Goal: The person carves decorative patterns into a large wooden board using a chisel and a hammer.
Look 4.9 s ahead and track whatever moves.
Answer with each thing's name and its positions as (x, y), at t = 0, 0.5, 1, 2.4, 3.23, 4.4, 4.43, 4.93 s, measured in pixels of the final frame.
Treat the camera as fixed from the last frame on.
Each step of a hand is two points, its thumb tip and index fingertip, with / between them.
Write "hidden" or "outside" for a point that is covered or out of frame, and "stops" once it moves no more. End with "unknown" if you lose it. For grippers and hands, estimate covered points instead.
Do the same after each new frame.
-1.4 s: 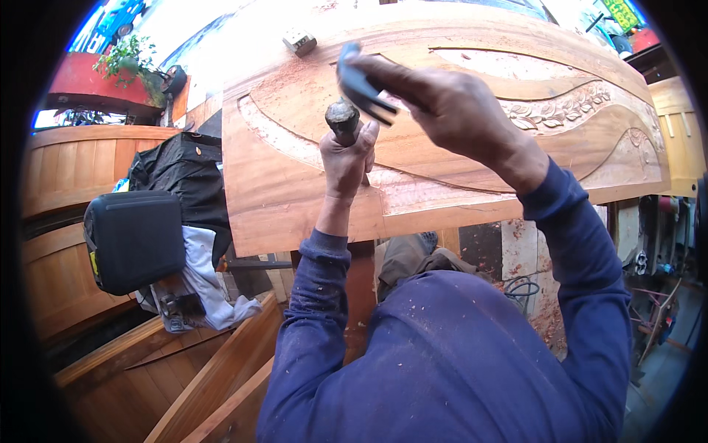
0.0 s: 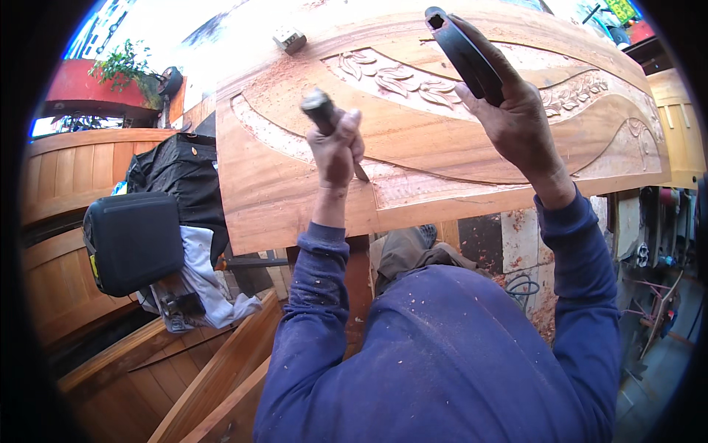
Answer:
claw hammer with wooden handle: (470, 58) (524, 40) (386, 94) (565, 167) (567, 161) (603, 152) stops
wood chisel with dark handle: (331, 128) (340, 125) (351, 133) (437, 154) (439, 153) (554, 88) (554, 86) (552, 82)
left hand: (349, 112)/(345, 125) (366, 112)/(358, 129) (380, 123)/(374, 140) (449, 168)/(429, 122) (462, 161)/(427, 133) (564, 102)/(560, 80) (564, 99)/(560, 78) (566, 96)/(555, 69)
right hand: (457, 88)/(457, 26) (479, 59)/outside (421, 106)/(366, 86) (563, 179)/(583, 157) (573, 171)/(579, 151) (524, 329)/(525, 328) (517, 333)/(517, 332) (505, 323)/(503, 322)

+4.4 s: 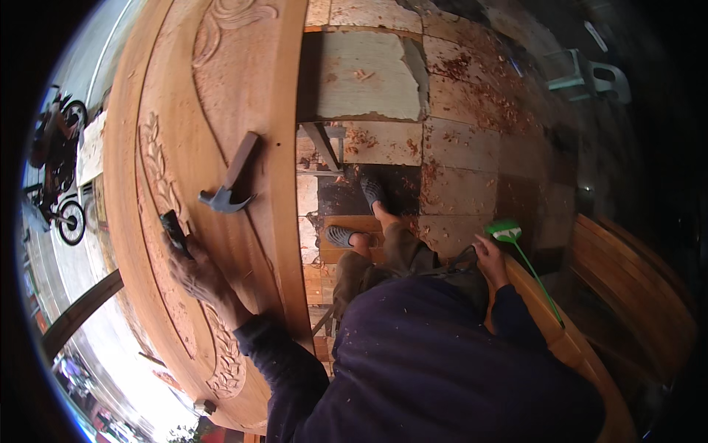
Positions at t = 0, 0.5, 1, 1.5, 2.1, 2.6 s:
left hand: (188, 238)/(167, 239) (184, 230)/(161, 241) (182, 230)/(159, 240) (254, 271)/(226, 275) (305, 312)/(277, 306) (300, 316)/(272, 310)
right hand: (475, 245)/(476, 236) (462, 239)/(463, 233) (472, 214)/(472, 207) (482, 183)/(482, 177) (391, 119)/(386, 129) (292, 145)/(291, 154)

